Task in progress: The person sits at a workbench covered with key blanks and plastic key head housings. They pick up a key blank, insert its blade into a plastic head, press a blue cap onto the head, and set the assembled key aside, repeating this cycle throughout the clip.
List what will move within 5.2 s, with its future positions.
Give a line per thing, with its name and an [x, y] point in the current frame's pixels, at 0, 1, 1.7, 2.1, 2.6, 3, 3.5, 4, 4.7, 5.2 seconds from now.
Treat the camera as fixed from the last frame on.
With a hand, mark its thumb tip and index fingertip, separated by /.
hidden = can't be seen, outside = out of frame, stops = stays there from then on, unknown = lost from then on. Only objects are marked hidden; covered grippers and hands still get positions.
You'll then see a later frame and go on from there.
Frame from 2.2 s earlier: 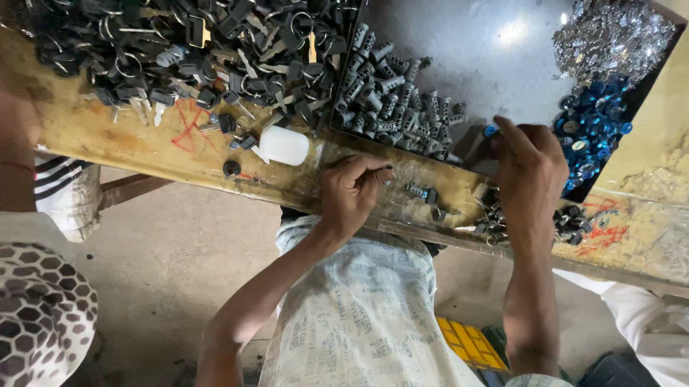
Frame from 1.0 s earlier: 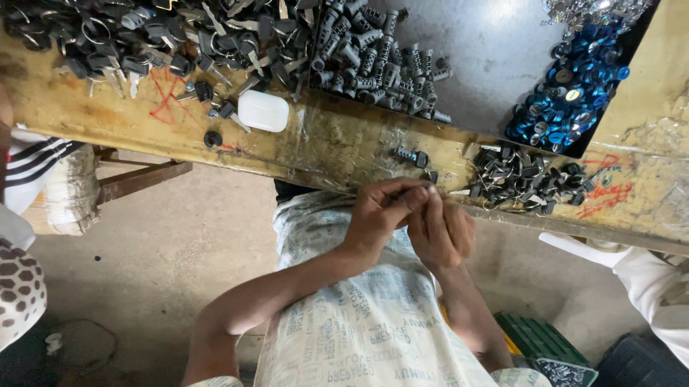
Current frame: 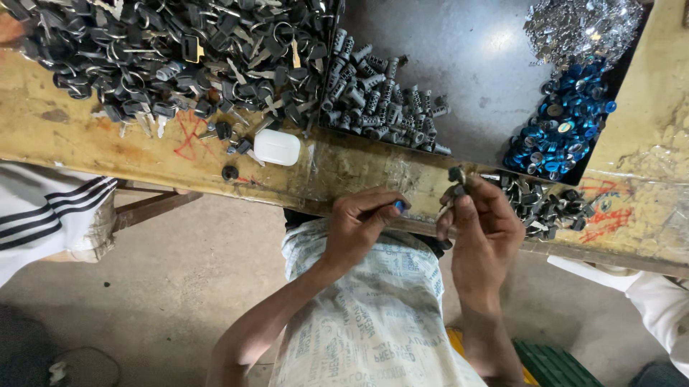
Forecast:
black keys with capped lock cylinder: [458, 183] [423, 206] hidden hidden hidden hidden hidden hidden hidden hidden
left hand: [401, 209]/[405, 200] [407, 209]/[413, 217] [325, 185]/[341, 217] [359, 189]/[356, 220] [371, 196]/[367, 224] [377, 196]/[369, 225] [404, 206]/[408, 212] [387, 185]/[385, 189] [398, 202]/[394, 220] [393, 199]/[394, 200]
right hand: [461, 199]/[461, 186] [417, 212]/[429, 217] [417, 67]/[400, 70] [526, 94]/[522, 66] [482, 78]/[484, 65] [478, 69]/[466, 58] [411, 211]/[411, 209] [480, 54]/[471, 40] [436, 185]/[430, 187] [409, 194]/[411, 190]

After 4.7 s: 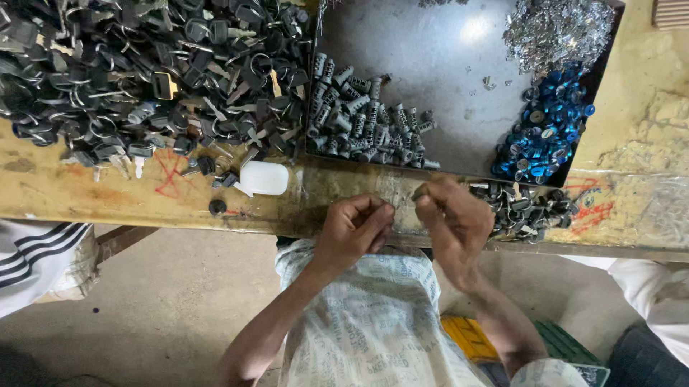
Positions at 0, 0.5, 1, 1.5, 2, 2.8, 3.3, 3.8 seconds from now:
left hand: [389, 211]/[386, 229] [384, 210]/[385, 211] [388, 215]/[388, 207] [390, 219]/[388, 212] [369, 196]/[374, 204] [372, 197]/[371, 197] [376, 197]/[374, 197] [369, 188]/[368, 190]
right hand: [425, 193]/[420, 195] [400, 204]/[402, 200] [404, 211]/[406, 207] [403, 213]/[409, 208] [395, 163]/[397, 158] [398, 24]/[385, 22] [413, 23]/[407, 27] [406, 40]/[408, 29]

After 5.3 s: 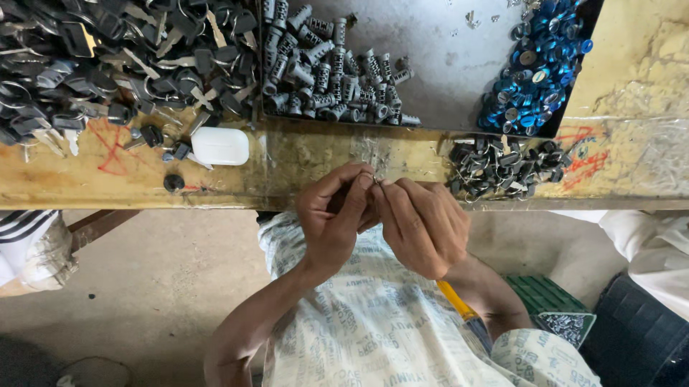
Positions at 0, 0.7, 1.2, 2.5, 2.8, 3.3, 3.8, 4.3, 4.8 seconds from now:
grey lock cylinder: hidden hidden [402, 94] [382, 200] [376, 198] [360, 197] [344, 176] [349, 175] [343, 181]
blue metal cap: hidden hidden hidden hidden hidden hidden hidden [445, 93] [365, 174]
left hand: [365, 180]/[374, 175] [368, 186]/[374, 178] [357, 182]/[364, 187] [371, 201]/[370, 201] [370, 194]/[363, 193] [359, 187]/[357, 186] [345, 175]/[344, 170] [347, 175]/[346, 170] [341, 181]/[337, 172]
right hand: [381, 178]/[393, 181] [379, 192]/[388, 179] [400, 101]/[408, 88] [387, 206]/[391, 187] [381, 208]/[386, 188] [352, 216]/[369, 198] [524, 43]/[527, 39] [468, 114]/[465, 98] [380, 172]/[384, 163]

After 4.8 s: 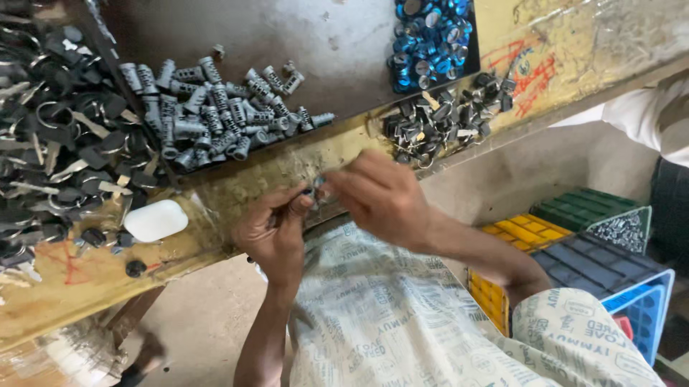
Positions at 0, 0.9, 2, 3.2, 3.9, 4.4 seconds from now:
grey lock cylinder: [308, 193] hidden [308, 217] [322, 175] [316, 175] [316, 175]
blue metal cap: [319, 182] hidden [317, 210] hidden [330, 169] [330, 169]
pair of black-headed keys: hidden hidden [348, 197] [344, 156] [330, 153] [330, 153]
left hand: [308, 193]/[301, 186] [337, 205]/[344, 198] [322, 215]/[323, 197] [346, 182]/[342, 162] [321, 196]/[331, 190] [318, 175]/[316, 177]
right hand: [335, 172]/[333, 163] [343, 215]/[352, 200] [353, 190]/[362, 186] [359, 44]/[358, 36] [342, 192]/[328, 188] unknown

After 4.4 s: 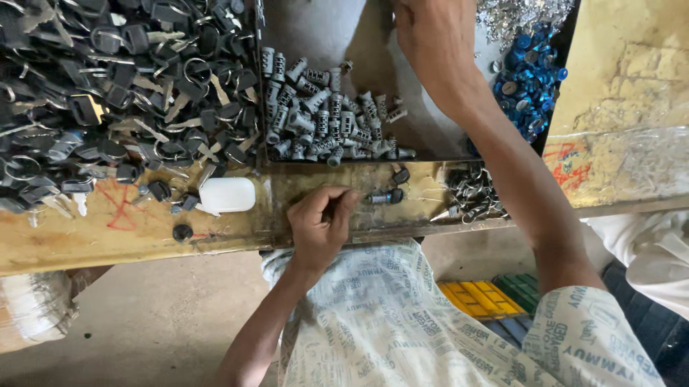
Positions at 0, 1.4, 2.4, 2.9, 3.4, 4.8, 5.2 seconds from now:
grey lock cylinder: [395, 115] [395, 115] [395, 115] [395, 115] [395, 115] hidden [419, 207]
small silver shutter piece: hidden [384, 213] [382, 199] [380, 192] [393, 208] [358, 201] [386, 213]
left hand: [354, 194]/[350, 194] [380, 213]/[379, 213] [359, 187]/[356, 188] [368, 197]/[380, 196] [383, 212]/[395, 207] [352, 203]/[361, 210] [374, 211]/[381, 224]

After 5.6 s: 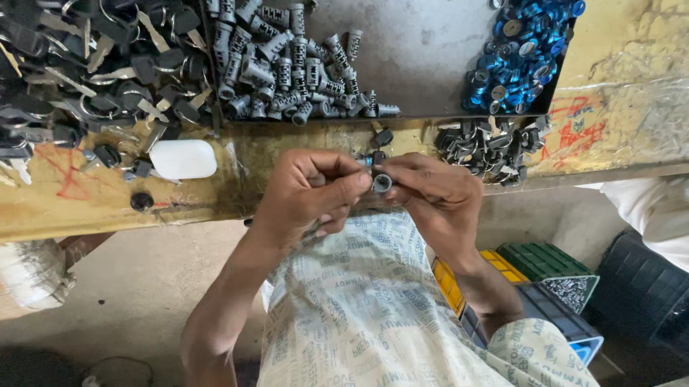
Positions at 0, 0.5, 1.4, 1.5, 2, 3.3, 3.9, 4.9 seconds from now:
pair of black-headed keys: [381, 146] [381, 146] [381, 146] [381, 146] [381, 146] [381, 146] [380, 149] [358, 193]
grey lock cylinder: [382, 183] [372, 190] [357, 187] [347, 180] [319, 160] [370, 238] [324, 179] [332, 197]
blue metal cap: hidden hidden hidden hidden hidden [369, 235] [330, 176] [339, 192]
left hand: [362, 182]/[367, 191] [360, 189]/[356, 193] [355, 199]/[344, 184] [341, 180]/[337, 172] [317, 160]/[316, 154] [359, 235]/[363, 216] [331, 180]/[334, 167] [330, 201]/[344, 194]
right hand: [389, 189]/[383, 168] [395, 191]/[373, 174] [369, 209]/[353, 177] [382, 193]/[360, 170] [493, 17]/[497, 4] [350, 255]/[368, 220] [382, 145]/[398, 126] [359, 198]/[367, 199]

